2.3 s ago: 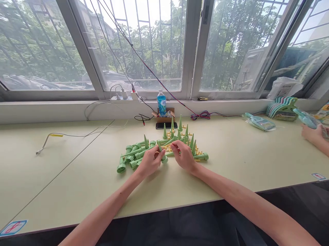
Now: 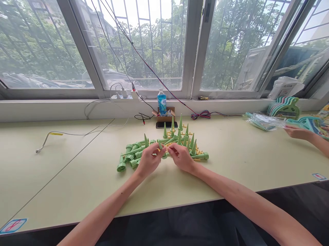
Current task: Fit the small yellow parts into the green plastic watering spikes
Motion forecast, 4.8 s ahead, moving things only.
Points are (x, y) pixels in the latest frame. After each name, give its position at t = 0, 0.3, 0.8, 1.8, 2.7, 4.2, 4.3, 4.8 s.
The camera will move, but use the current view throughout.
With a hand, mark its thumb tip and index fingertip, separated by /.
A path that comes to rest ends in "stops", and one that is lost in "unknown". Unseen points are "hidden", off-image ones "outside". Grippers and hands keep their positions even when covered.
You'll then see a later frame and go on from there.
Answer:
green plastic watering spike: (162, 150) (162, 149) (164, 149) (167, 155) (165, 149) (166, 148) stops
left hand: (167, 149)/(165, 153) (167, 152)/(169, 152) (165, 151)/(169, 149) (169, 150)/(166, 145) (166, 154)/(169, 146) (167, 146)/(167, 155) (169, 148)/(167, 154) (170, 154)/(170, 146)

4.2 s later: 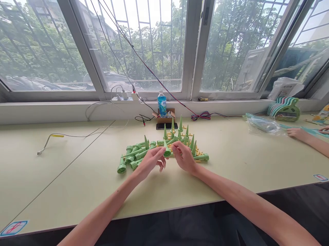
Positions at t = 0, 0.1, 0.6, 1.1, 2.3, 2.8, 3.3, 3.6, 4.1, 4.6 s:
green plastic watering spike: (167, 149) (167, 148) (166, 147) (167, 150) (168, 154) (168, 157) (166, 152) stops
left hand: (168, 148)/(167, 156) (169, 149)/(167, 156) (170, 155)/(171, 148) (169, 154)/(170, 147) (169, 151)/(165, 154) (170, 156)/(165, 149) (169, 155)/(168, 150) (171, 156)/(166, 147) (162, 143)/(165, 165) (166, 145)/(170, 161)

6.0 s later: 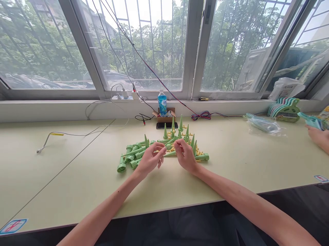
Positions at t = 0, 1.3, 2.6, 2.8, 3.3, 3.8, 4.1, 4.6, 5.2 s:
green plastic watering spike: (168, 146) (168, 155) (166, 148) (166, 149) (166, 148) (165, 147) (166, 150) (168, 147) (167, 153)
left hand: (168, 148)/(166, 149) (169, 154)/(167, 149) (163, 143)/(171, 157) (164, 145)/(171, 156) (168, 151)/(165, 154) (170, 155)/(170, 149) (167, 153)/(170, 150) (165, 145)/(167, 154) (168, 148)/(167, 158)

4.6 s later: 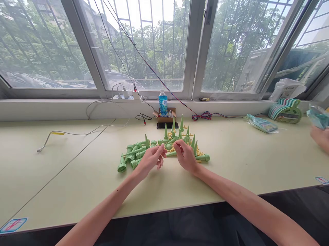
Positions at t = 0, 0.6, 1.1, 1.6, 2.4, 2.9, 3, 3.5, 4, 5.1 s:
green plastic watering spike: (168, 147) (168, 153) (169, 155) (167, 149) (166, 151) (165, 146) (165, 145) (166, 149) (169, 147) (169, 154)
left hand: (166, 145)/(167, 154) (168, 148)/(168, 158) (171, 154)/(167, 150) (169, 153)/(168, 147) (165, 145)/(171, 157) (171, 153)/(165, 156) (171, 153)/(167, 156) (169, 155)/(170, 153) (169, 152)/(167, 143) (170, 152)/(164, 156)

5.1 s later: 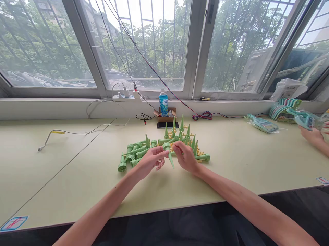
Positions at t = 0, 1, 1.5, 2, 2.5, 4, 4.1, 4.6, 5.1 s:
green plastic watering spike: (169, 154) (169, 146) (166, 150) (167, 151) (167, 149) (170, 156) (170, 156) (168, 150) (168, 149)
left hand: (170, 152)/(164, 156) (170, 152)/(167, 147) (163, 143)/(172, 162) (168, 147)/(173, 156) (171, 156)/(172, 154) (172, 153)/(164, 156) (172, 153)/(167, 154) (170, 154)/(171, 151) (167, 144)/(168, 158)

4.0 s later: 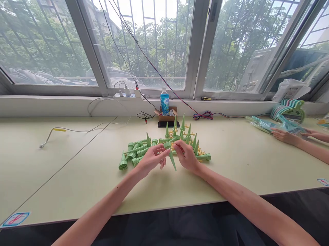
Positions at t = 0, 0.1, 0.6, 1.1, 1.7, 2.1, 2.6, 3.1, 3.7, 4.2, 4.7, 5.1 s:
green plastic watering spike: (171, 155) (171, 155) (169, 149) (169, 148) (169, 148) (169, 146) (169, 147) (169, 148) (171, 155) (169, 149) stops
left hand: (173, 152)/(165, 155) (173, 152)/(167, 153) (171, 153)/(172, 150) (168, 143)/(169, 157) (172, 151)/(169, 156) (170, 153)/(173, 151) (171, 150)/(170, 145) (169, 145)/(168, 159) (172, 152)/(167, 156) (170, 153)/(168, 151) (170, 152)/(167, 148) (167, 143)/(169, 157)

